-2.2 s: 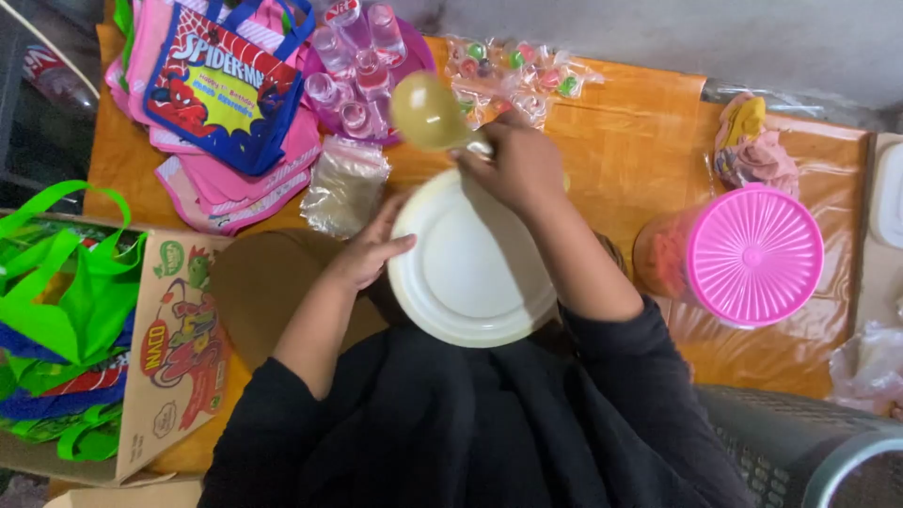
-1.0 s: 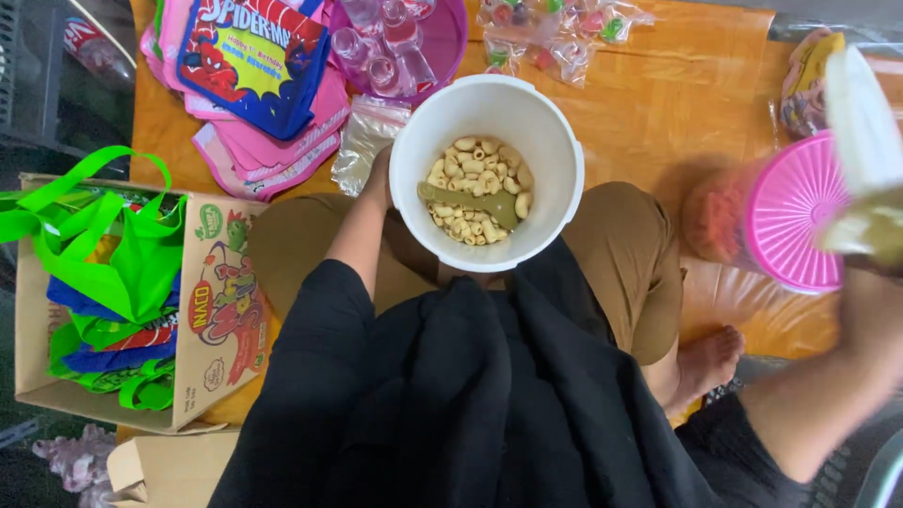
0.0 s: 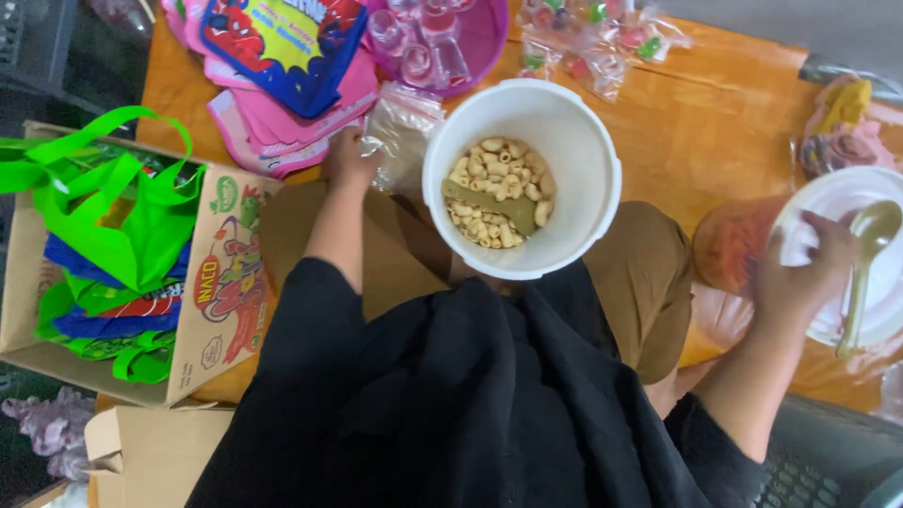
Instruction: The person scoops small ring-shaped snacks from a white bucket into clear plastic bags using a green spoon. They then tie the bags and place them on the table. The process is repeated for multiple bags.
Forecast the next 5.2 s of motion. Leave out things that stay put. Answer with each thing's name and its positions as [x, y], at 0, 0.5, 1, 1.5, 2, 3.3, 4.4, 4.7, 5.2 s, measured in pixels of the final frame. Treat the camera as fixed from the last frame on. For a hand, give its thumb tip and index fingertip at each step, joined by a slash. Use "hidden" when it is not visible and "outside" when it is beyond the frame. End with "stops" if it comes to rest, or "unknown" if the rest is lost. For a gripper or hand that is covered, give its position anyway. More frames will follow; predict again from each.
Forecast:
long green serving spoon: [494, 203] [501, 213] [509, 225] [538, 255] hidden [524, 261] [529, 214] [530, 203] [590, 224]
small clear plastic bag: [398, 138] [409, 137] [404, 141] [409, 203] [464, 274] [430, 265] [495, 186] [497, 179] [479, 182]
left hand: [378, 154]/[367, 140] [367, 120]/[369, 128] [379, 138]/[377, 136] [388, 204]/[384, 176] [441, 258]/[434, 257] [443, 279]/[438, 241] [505, 210]/[513, 149] [515, 215]/[515, 144] [503, 198]/[484, 137]
right hand: [777, 232]/[803, 215] [463, 220]/[455, 193] [501, 208]/[497, 207] [509, 251]/[528, 193] [501, 260]/[504, 275] [520, 256]/[496, 235] [508, 180]/[522, 182] [513, 214]/[517, 225] [639, 200]/[626, 210]

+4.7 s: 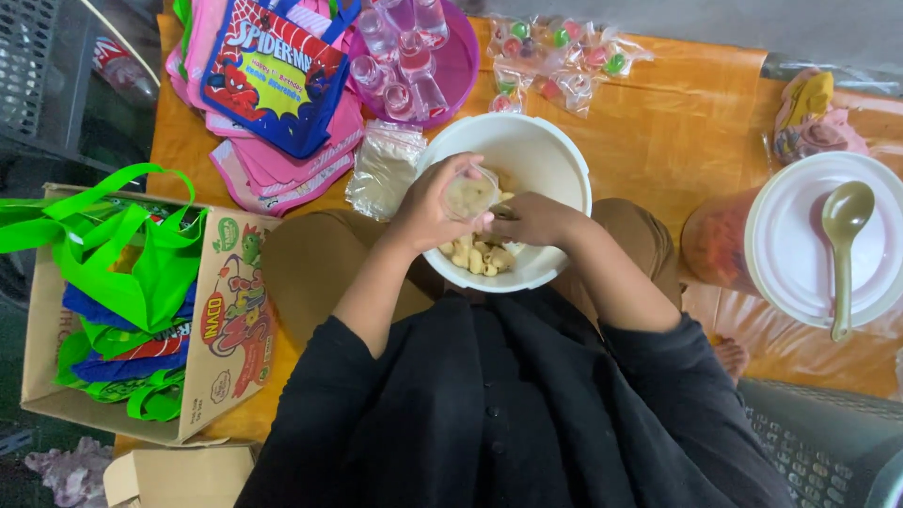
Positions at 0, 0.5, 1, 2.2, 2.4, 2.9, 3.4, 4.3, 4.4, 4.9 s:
long green serving spoon: [502, 213] [564, 228] [590, 216] [534, 231] [574, 228] [574, 197] [514, 231] [609, 203] [606, 202] [545, 208]
small clear plastic bag: [468, 193] [451, 197] [460, 202] [439, 196] [433, 195] [459, 207] stops
left hand: [489, 225]/[480, 160] [474, 210]/[450, 156] [487, 226]/[456, 167] [468, 208]/[433, 154] [462, 209]/[431, 156] [483, 221]/[461, 171] [480, 214]/[465, 168] [485, 218]/[469, 168] stops
right hand: [487, 224]/[494, 235] [607, 201]/[597, 212] [657, 251]/[622, 236] [567, 206]/[563, 211] [636, 194]/[629, 205] [629, 242]/[621, 226] [508, 239]/[504, 233] [687, 188]/[672, 198] [687, 214]/[661, 216] [564, 225]/[560, 215]

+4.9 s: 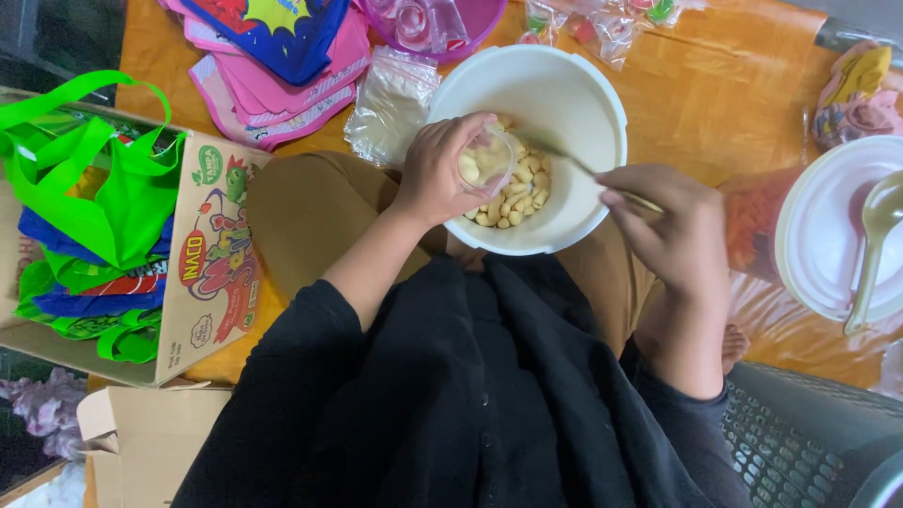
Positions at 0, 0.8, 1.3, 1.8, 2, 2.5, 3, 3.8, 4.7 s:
long green serving spoon: [586, 171] [538, 185] [537, 195] [653, 177] [609, 195] [514, 135] [561, 191] [632, 175] [527, 184]
left hand: [504, 179]/[494, 121] [503, 173]/[498, 120] [501, 173]/[491, 115] [503, 177]/[484, 120] [502, 178]/[480, 116] [482, 155]/[488, 115] [498, 175]/[485, 113] [497, 184]/[486, 117] [493, 175]/[487, 122]
right hand: [606, 193]/[601, 181] [522, 193]/[522, 188] [547, 178]/[546, 176] [761, 195]/[729, 196] [697, 257]/[673, 231] [513, 143]/[516, 140] [568, 169]/[566, 175] [735, 209]/[684, 204] [518, 183]/[518, 182]

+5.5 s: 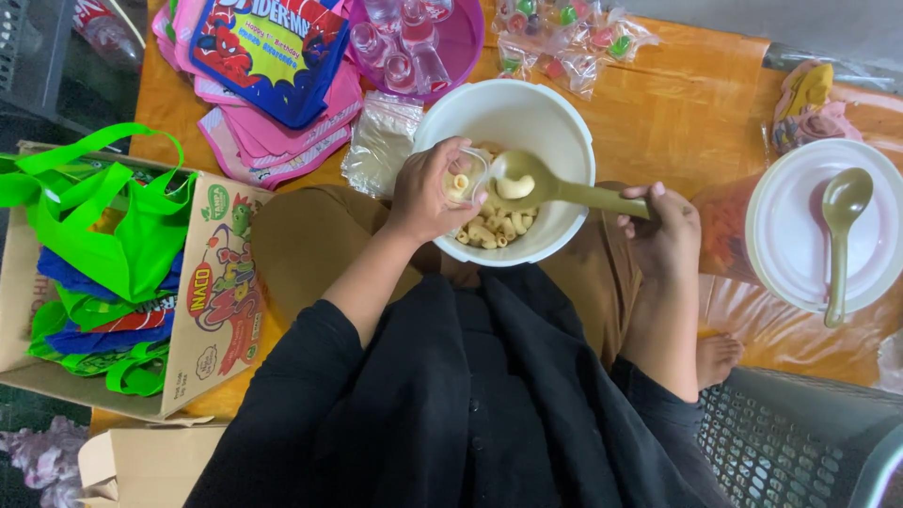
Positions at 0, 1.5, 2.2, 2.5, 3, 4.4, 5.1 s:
long green serving spoon: [587, 196] [550, 225] [599, 188] [602, 178] [544, 161] [595, 197] [584, 189]
right hand: [657, 185]/[634, 193] [562, 216]/[560, 213] [670, 181]/[657, 194] [683, 181]/[669, 195] [555, 181]/[550, 172] [679, 183]/[642, 197] [687, 204]/[638, 212]

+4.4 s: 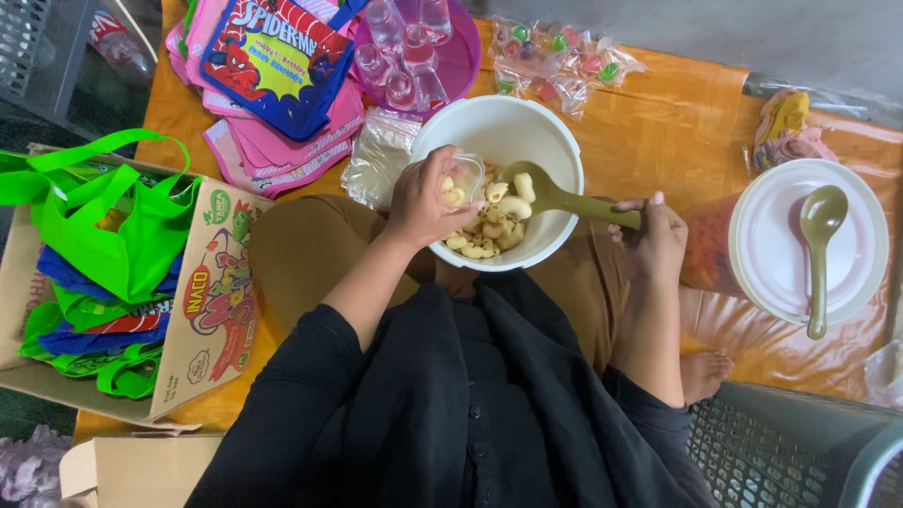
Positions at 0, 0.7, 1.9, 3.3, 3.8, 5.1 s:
long green serving spoon: [586, 207] [574, 196] [515, 182] [567, 188] [509, 187] [590, 193]
left hand: [482, 208]/[460, 154] [478, 209]/[453, 160] [470, 195]/[458, 178] [484, 205]/[446, 156] [460, 180]/[456, 169] [481, 193]/[439, 148]
right hand: [664, 194]/[629, 207] [670, 209]/[625, 218] [517, 180]/[519, 179] [642, 218]/[615, 222] [500, 195]/[503, 192] [664, 183]/[638, 195]

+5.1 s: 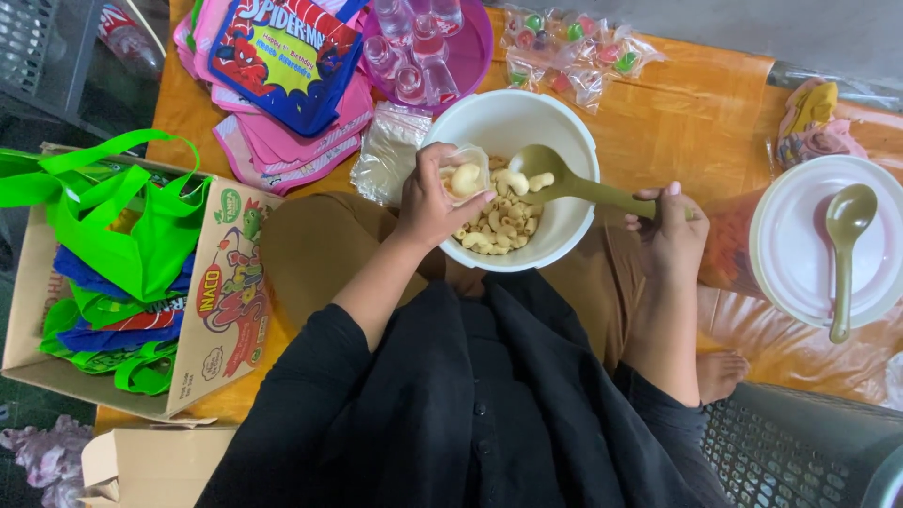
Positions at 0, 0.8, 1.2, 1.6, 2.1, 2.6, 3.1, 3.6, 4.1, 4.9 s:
long green serving spoon: [604, 195] [559, 172] [500, 177] [526, 222] [594, 213] [604, 195] [562, 169] [501, 205] [572, 218] [615, 191]
small clear plastic bag: [464, 175] [465, 177] [473, 185] [470, 187] [467, 185] [479, 189] [472, 185] [478, 195] [451, 178] [486, 193]
left hand: [492, 197]/[450, 151] [487, 196]/[458, 157] [474, 177]/[470, 162] [495, 209]/[446, 161] [481, 205]/[444, 155] [489, 207]/[471, 157] [483, 205]/[468, 158] [476, 189]/[483, 162] [460, 177]/[442, 147] [499, 213]/[485, 166]
right hand: [682, 185]/[654, 197] [592, 208]/[580, 200] [492, 182]/[502, 182] [520, 201]/[527, 209] [675, 189]/[640, 207] [691, 191]/[658, 207] [585, 195]/[579, 191] [492, 197]/[508, 206] [622, 191]/[606, 203] [692, 194]/[671, 202]

